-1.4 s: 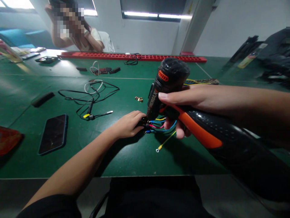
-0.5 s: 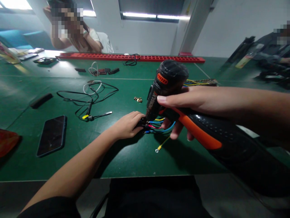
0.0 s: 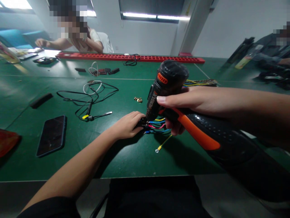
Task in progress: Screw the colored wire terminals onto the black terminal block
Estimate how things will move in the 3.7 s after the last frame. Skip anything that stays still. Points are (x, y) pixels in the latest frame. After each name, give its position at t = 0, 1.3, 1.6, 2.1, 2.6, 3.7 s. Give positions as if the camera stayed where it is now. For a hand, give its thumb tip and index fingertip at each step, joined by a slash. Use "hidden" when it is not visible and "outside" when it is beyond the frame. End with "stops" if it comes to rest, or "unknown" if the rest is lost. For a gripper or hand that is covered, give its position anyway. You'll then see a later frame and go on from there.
right hand: (153, 102)/(159, 118) (150, 109)/(161, 120) (149, 106)/(155, 117) (149, 106)/(154, 118) (148, 109)/(156, 119) (147, 103)/(161, 117)

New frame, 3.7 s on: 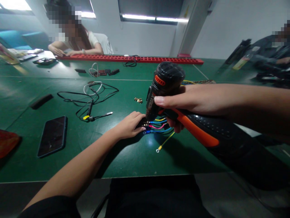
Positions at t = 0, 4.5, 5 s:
black and orange cordless drill: (190, 121) hidden (212, 119)

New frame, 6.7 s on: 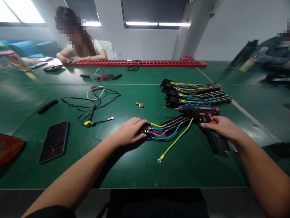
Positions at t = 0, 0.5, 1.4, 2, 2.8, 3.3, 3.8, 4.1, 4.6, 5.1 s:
left hand: (146, 135)/(148, 124) (146, 135)/(148, 123) (146, 134)/(149, 122) (147, 134)/(149, 122) (147, 135)/(148, 122) (146, 134)/(148, 123) (145, 130)/(146, 120) (139, 116)/(142, 111) (135, 113)/(133, 104) (136, 111)/(137, 101)

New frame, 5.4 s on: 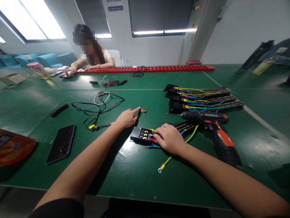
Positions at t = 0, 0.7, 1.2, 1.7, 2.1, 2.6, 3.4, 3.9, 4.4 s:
small brass screw: hidden hidden hidden hidden hidden (128, 114) (132, 118) (137, 122) (140, 123)
left hand: (138, 115)/(140, 107) (137, 114)/(139, 108) (137, 115)/(138, 112) (140, 115)/(138, 113) (136, 114)/(135, 114) (129, 110)/(127, 112) (133, 116)/(133, 118) (138, 124)/(138, 122) (140, 124)/(141, 123)

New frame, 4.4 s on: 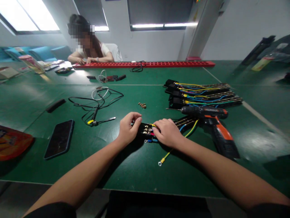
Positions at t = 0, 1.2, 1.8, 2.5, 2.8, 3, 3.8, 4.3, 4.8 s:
small brass screw: (140, 117) hidden hidden hidden hidden hidden (145, 123) (147, 124) (147, 124)
left hand: (140, 118)/(141, 117) (142, 121)/(143, 119) (143, 121)/(144, 121) (143, 122)/(144, 121) (143, 122)/(144, 121) (143, 122)/(143, 119) (143, 123)/(145, 122) (145, 124)/(147, 123) (146, 125)/(146, 125)

